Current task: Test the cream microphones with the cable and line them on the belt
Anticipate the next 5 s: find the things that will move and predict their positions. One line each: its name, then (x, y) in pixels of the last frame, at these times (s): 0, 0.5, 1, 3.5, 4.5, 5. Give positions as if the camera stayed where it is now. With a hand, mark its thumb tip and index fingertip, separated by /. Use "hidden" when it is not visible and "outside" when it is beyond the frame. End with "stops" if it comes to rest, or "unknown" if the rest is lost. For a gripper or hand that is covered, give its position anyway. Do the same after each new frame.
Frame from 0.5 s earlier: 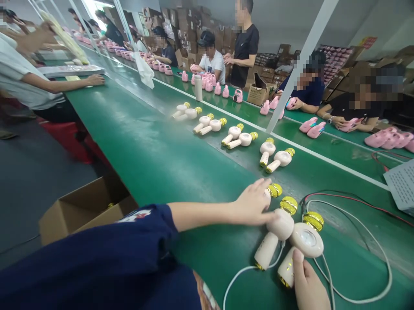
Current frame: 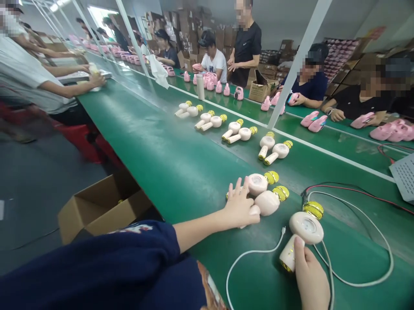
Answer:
cream microphone with gold head: (256, 184) (272, 178) (300, 155) (278, 148) stops
cream microphone with gold head: (265, 204) (276, 195) (309, 165) (280, 156) stops
cream microphone with gold head: (305, 231) (302, 229) (316, 229) (290, 188) (296, 195) (296, 197)
cream microphone with gold head: hidden hidden hidden (397, 279) (333, 228) (328, 227)
left hand: (259, 220)/(252, 211) (266, 199)/(262, 195) (314, 177)/(309, 169) (290, 194)/(294, 208) (290, 211)/(291, 215) (286, 211)/(291, 217)
right hand: (296, 238)/(290, 252) (297, 236)/(288, 251) (313, 239)/(298, 248) (373, 300)/(345, 270) (302, 237)/(303, 230) (302, 235)/(305, 226)

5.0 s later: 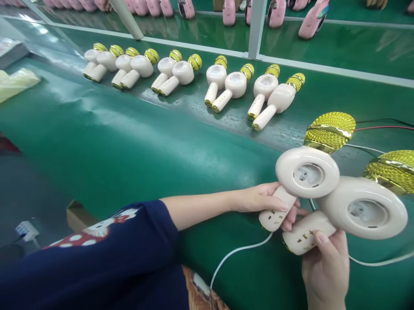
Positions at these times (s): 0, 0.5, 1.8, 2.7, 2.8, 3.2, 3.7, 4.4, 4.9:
cream microphone with gold head: (305, 175) (305, 173) (305, 172) (305, 172) (305, 172) (300, 171) (299, 169) (301, 157) (309, 177)
cream microphone with gold head: (359, 209) (355, 210) (341, 210) (344, 209) (344, 209) (338, 199) (341, 206) (343, 206) (342, 202)
left hand: (290, 208)/(298, 206) (291, 208)/(297, 204) (297, 203)/(298, 202) (299, 206)/(299, 203) (298, 205)/(299, 203) (292, 187)/(308, 199) (298, 170)/(320, 190) (300, 169)/(328, 181) (310, 189)/(333, 209)
right hand: (315, 225)/(317, 205) (314, 225)/(321, 203) (314, 226)/(312, 216) (313, 226)/(313, 213) (313, 225)/(313, 210) (341, 225)/(312, 209) (385, 239)/(326, 209) (371, 233)/(325, 200) (350, 221)/(335, 208)

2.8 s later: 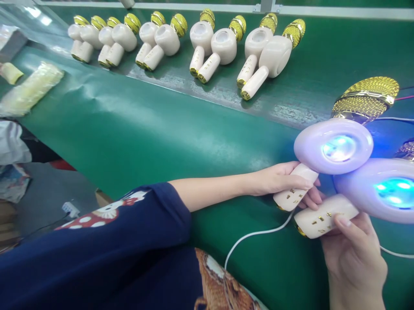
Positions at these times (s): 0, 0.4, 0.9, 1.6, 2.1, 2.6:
cream microphone with gold head: (331, 149) (323, 148) (322, 147) (326, 131) (337, 154) (372, 157)
cream microphone with gold head: (378, 192) (370, 181) (376, 189) (379, 189) (375, 184) outside
left hand: (320, 188)/(320, 185) (311, 168)/(331, 181) (320, 147)/(349, 170) (324, 146)/(361, 160) (336, 169)/(368, 192) (323, 170)/(360, 192)
right hand: (334, 210)/(334, 193) (372, 210)/(332, 193) outside/(352, 193) outside/(351, 182) (382, 205)/(365, 191) outside/(372, 195)

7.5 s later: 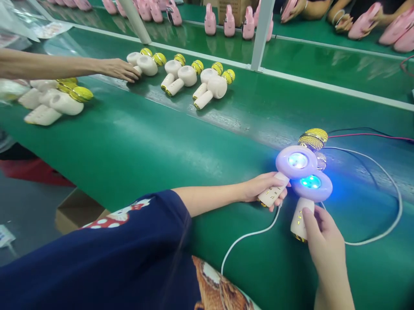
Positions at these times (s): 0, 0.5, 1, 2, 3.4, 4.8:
cream microphone with gold head: (295, 164) (293, 146) (308, 148) (326, 144) (259, 135) (245, 154)
cream microphone with gold head: (310, 189) (317, 187) (317, 187) (317, 187) (317, 187) (313, 167)
white charging cable: (245, 237) (252, 255) (250, 253) (292, 262) (267, 260) (254, 256)
left hand: (288, 185)/(289, 185) (310, 162)/(302, 168) (321, 158)/(322, 170) (348, 168)/(320, 167) (276, 156)/(264, 152) (324, 187)/(316, 185)
right hand: (304, 208)/(307, 204) (295, 210)/(291, 210) (304, 222)/(295, 213) (322, 213)/(294, 214) (322, 214)/(301, 216) (301, 224)/(293, 235)

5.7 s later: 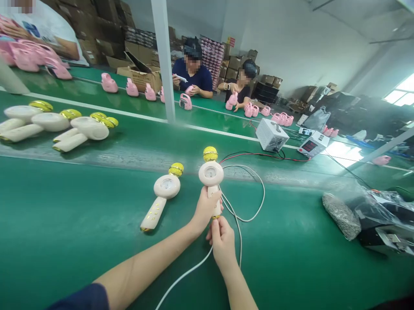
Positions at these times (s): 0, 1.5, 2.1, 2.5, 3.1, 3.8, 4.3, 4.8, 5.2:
cream microphone with gold head: (165, 189) (165, 189) (165, 189) (168, 194) (184, 199) (180, 194) stops
cream microphone with gold head: (211, 177) (192, 163) (213, 202) (216, 202) (210, 200) stops
white charging cable: (188, 272) (183, 282) (162, 286) stops
left hand: (222, 191)/(215, 190) (209, 174)/(203, 176) (171, 206)/(174, 211) (167, 205)/(162, 209) (175, 213)/(184, 216) (168, 219)/(179, 211) (172, 218)/(178, 211) (169, 222)/(177, 210) (169, 221)/(179, 210)
right hand: (215, 219)/(211, 232) (214, 220)/(212, 234) (206, 211)/(201, 211) (209, 216)/(210, 213) (204, 221)/(205, 217) (200, 226)/(201, 219) (202, 225)/(202, 213) (198, 227)/(201, 214) (196, 230)/(202, 214)

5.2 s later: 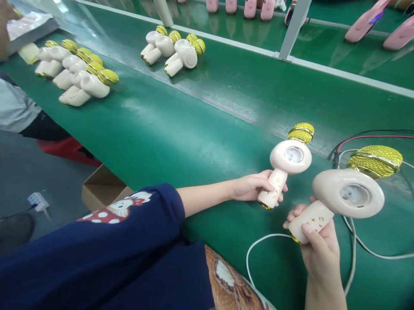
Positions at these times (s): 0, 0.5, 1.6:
left hand: (276, 192)/(283, 181) (279, 195)/(280, 179) (273, 201)/(282, 178)

